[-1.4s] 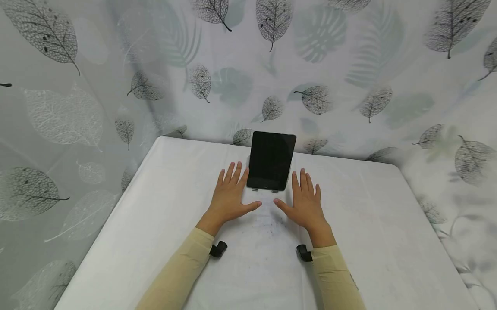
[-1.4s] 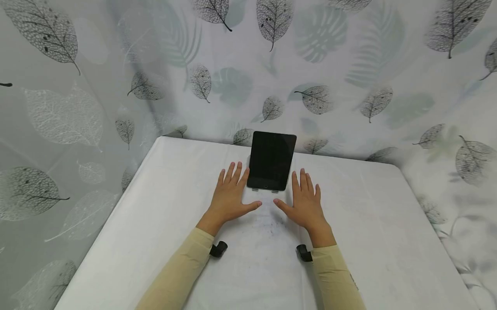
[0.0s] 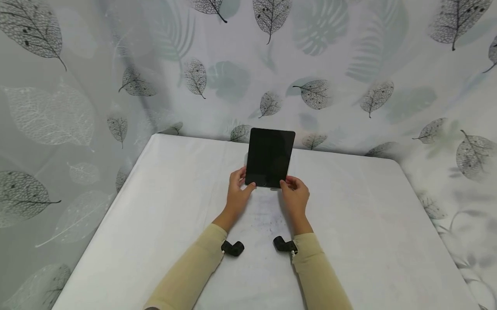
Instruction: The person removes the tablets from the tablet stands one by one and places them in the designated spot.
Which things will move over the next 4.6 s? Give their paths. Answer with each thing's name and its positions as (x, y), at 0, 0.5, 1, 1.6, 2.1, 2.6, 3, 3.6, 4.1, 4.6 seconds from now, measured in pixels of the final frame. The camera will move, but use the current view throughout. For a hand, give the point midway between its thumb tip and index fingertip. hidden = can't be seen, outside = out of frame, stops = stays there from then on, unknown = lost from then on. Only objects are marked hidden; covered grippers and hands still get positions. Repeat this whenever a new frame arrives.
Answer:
black tablet: (269, 158) (270, 158) (272, 162) (278, 156) (302, 150) (320, 160) (317, 173) (313, 178) stops
left hand: (252, 174) (250, 174) (251, 176) (260, 172) (286, 170) (304, 177) (303, 182) (304, 187) stops
right hand: (286, 178) (284, 181) (287, 182) (295, 178) (325, 169) (342, 176) (339, 186) (335, 192) stops

